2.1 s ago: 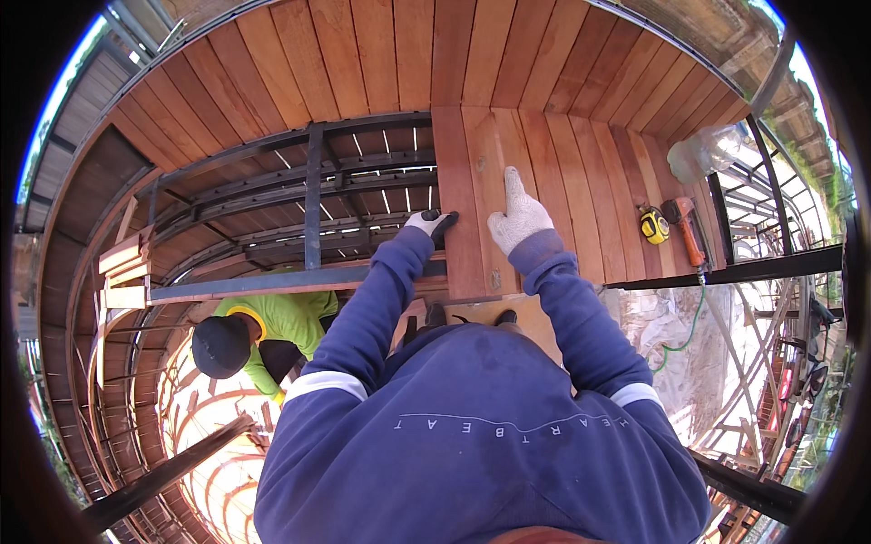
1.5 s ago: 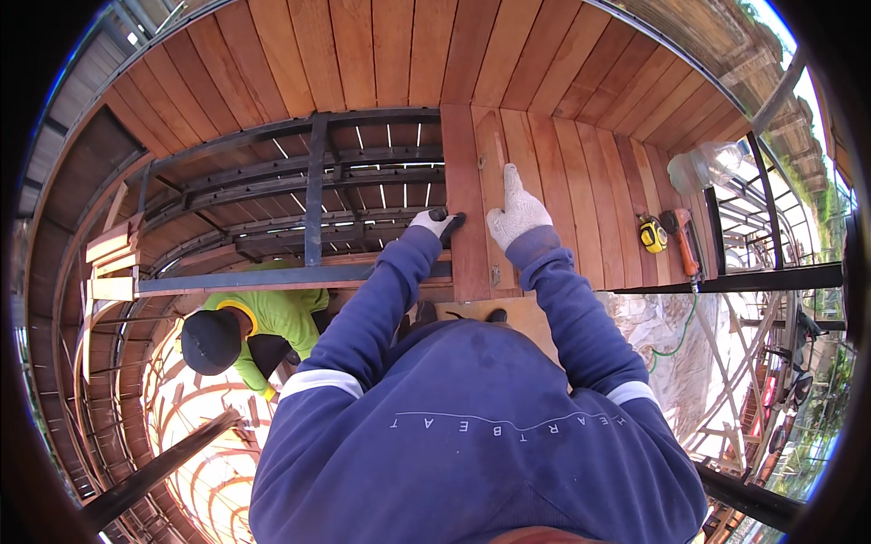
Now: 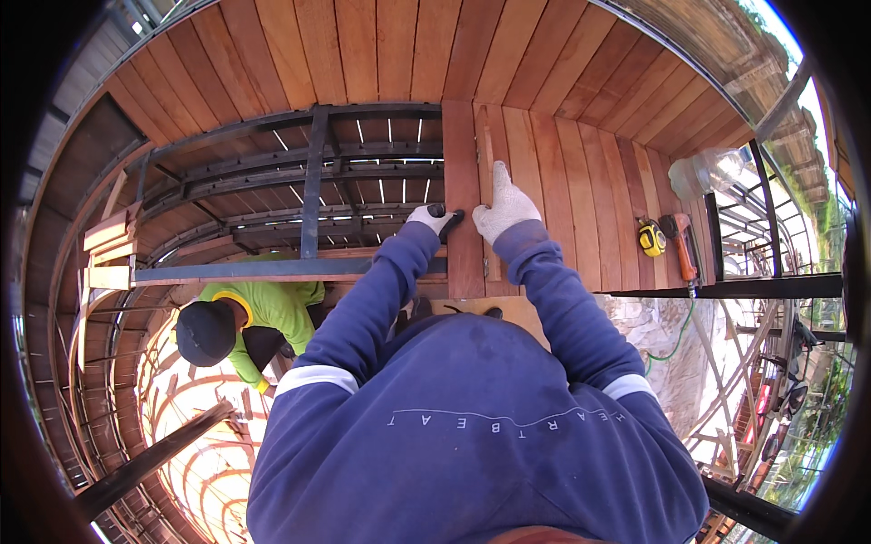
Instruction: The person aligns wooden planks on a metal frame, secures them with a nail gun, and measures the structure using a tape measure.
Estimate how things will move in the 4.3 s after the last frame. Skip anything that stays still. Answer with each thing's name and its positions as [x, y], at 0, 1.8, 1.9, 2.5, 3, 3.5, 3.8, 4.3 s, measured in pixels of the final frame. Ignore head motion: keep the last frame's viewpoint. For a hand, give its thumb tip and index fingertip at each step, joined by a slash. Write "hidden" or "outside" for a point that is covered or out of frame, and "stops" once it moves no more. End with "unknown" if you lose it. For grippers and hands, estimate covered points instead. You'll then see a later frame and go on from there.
short wooden plank with two round marks: [487, 190] [687, 298] [689, 296] [726, 260] [724, 265] [692, 228] [690, 215] [710, 228]
left hand: [460, 214]/[449, 221] [412, 170]/[388, 149] [395, 173]/[373, 154] [349, 288]/[336, 277] [389, 272]/[377, 260] [509, 276]/[495, 259] [502, 293]/[481, 279] [496, 234]/[482, 202]
right hand: [482, 208]/[505, 164] [688, 317]/[699, 294] [691, 315]/[701, 290] [725, 280]/[728, 253] [728, 299]/[734, 285] [702, 239]/[701, 231] [700, 233]/[699, 226] [688, 255]/[696, 235]

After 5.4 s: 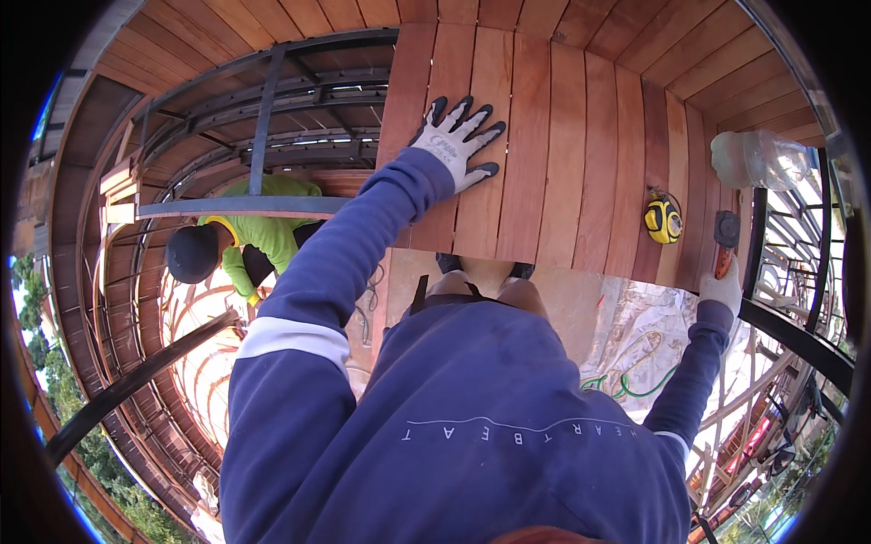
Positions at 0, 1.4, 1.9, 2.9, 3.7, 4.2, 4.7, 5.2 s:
orange pneumatic nail gun: [725, 242] [585, 49] [538, 26] [527, 21] [529, 14] [525, 15] [534, 3] [496, 7]
right hand: [714, 275]/[733, 256] [598, 91]/[600, 77] [547, 48]/[556, 44] [538, 36]/[547, 34] [536, 33]/[543, 27] [535, 34]/[547, 29] [535, 26]/[542, 26] [502, 23]/[511, 19]

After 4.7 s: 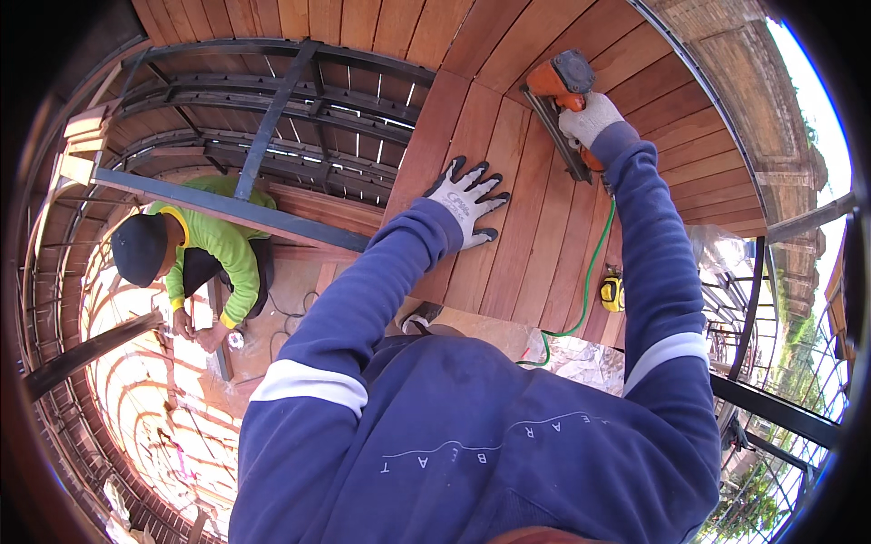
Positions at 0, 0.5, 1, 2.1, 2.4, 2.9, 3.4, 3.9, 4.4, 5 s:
orange pneumatic nail gun: [563, 92] [525, 82] [525, 81] [485, 64] [485, 65] [483, 67] [493, 67] [622, 272] [621, 412] [647, 321]
right hand: [561, 116]/[562, 115] [532, 103]/[536, 98] [533, 106]/[532, 99] [499, 84]/[505, 80] [499, 83]/[504, 80] [498, 88]/[504, 81] [502, 87]/[507, 84] [606, 291]/[606, 280] [605, 410]/[612, 400] [631, 326]/[663, 307]

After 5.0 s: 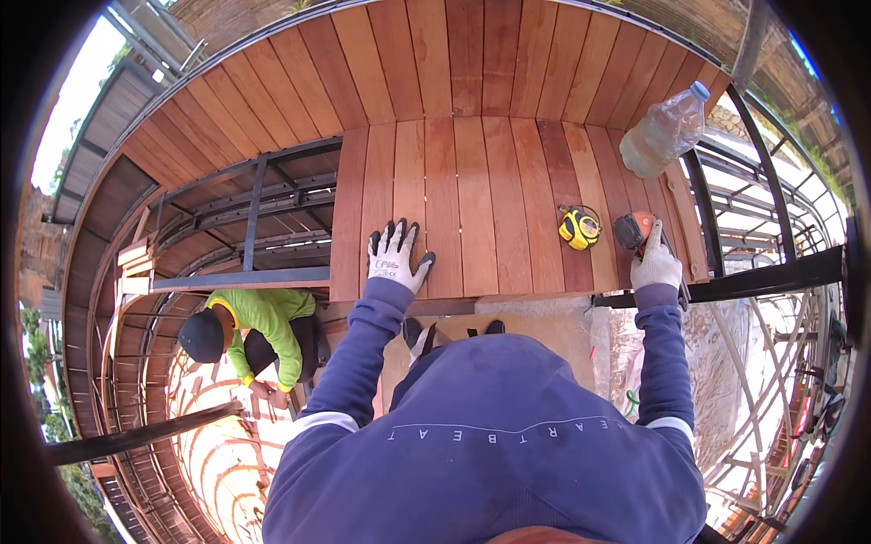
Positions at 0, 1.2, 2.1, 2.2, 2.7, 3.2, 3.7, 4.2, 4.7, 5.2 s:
short wooden plank with two round marks: [686, 218] [689, 217] [716, 239] [712, 238] [487, 233] [426, 221] [408, 209] stops
left hand: [426, 260]/[411, 226] [392, 330]/[395, 327] [392, 337]/[394, 334] [399, 332]/[400, 325] [323, 310]/[326, 309] [306, 248]/[301, 241] [314, 248]/[308, 240] [316, 248]/[309, 240] stops
right hand: [639, 259]/[660, 219] [689, 254]/[701, 237] [709, 289]/[710, 278] [695, 296]/[697, 274] [514, 288]/[519, 270] [462, 261]/[478, 247] [448, 249]/[463, 235] [439, 243]/[455, 226] stops

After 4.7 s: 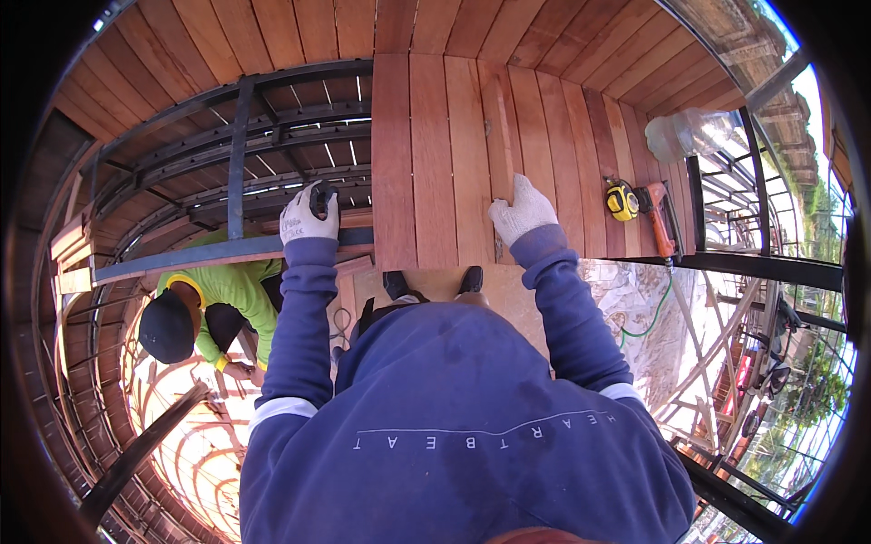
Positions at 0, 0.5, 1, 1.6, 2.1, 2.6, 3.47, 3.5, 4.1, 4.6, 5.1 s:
short wooden plank with two round marks: [501, 166] [497, 165] [505, 158] [467, 170] [464, 167] [448, 169] [423, 165] [423, 165] [423, 163] [590, 200] [640, 141]
left hand: [330, 196]/[317, 183] [335, 195]/[321, 183] [336, 196]/[322, 185] [338, 196]/[325, 186] [338, 196]/[325, 188] [340, 196]/[325, 187] [379, 230]/[377, 197] [379, 230]/[376, 198] [379, 229]/[378, 198] [358, 222]/[349, 179] [318, 195]/[308, 176]
right hand: [503, 200]/[514, 188] [499, 200]/[512, 189] [511, 193]/[522, 189] [473, 204]/[486, 201] [464, 201]/[478, 196] [455, 205]/[466, 196] [418, 194]/[439, 165] [418, 193]/[439, 165] [423, 184]/[441, 152] [602, 233]/[606, 201] [669, 186]/[667, 160]

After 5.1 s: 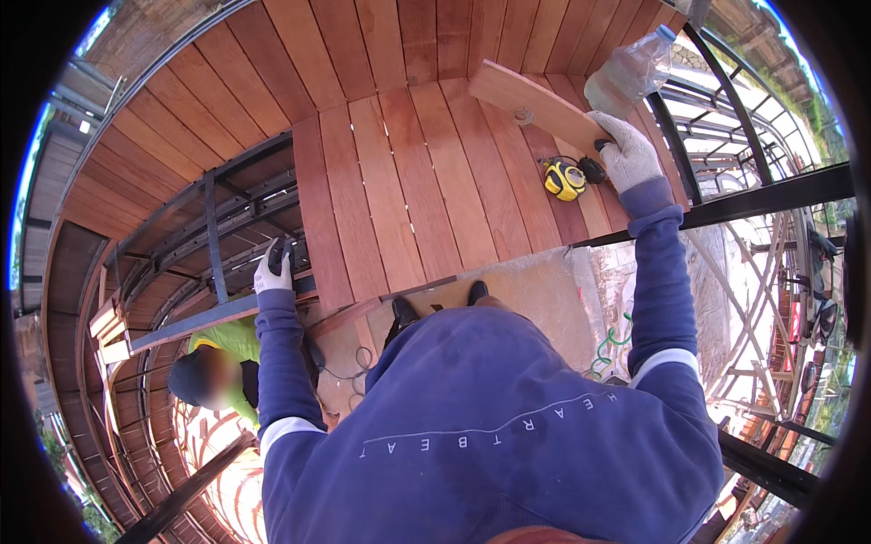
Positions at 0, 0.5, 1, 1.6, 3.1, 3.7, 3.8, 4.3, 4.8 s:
short wooden plank with two round marks: [547, 110] [523, 107] stops
orange pneumatic nail gun: [593, 170] [593, 170] [593, 170] [621, 177] [456, 284] [450, 277] [450, 277] [446, 276] [424, 279]
left hand: [286, 253]/[276, 239] [331, 349]/[317, 340] [384, 380]/[376, 374] [365, 216]/[354, 184] [432, 203]/[422, 164] unknown
right hand: [610, 146]/[597, 119] [561, 103]/[544, 94] [610, 151]/[605, 129] [615, 204]/[621, 182] [469, 325]/[473, 306] [462, 319]/[471, 308] [462, 318]/[472, 307] [463, 317]/[470, 308] [445, 318]/[453, 305]

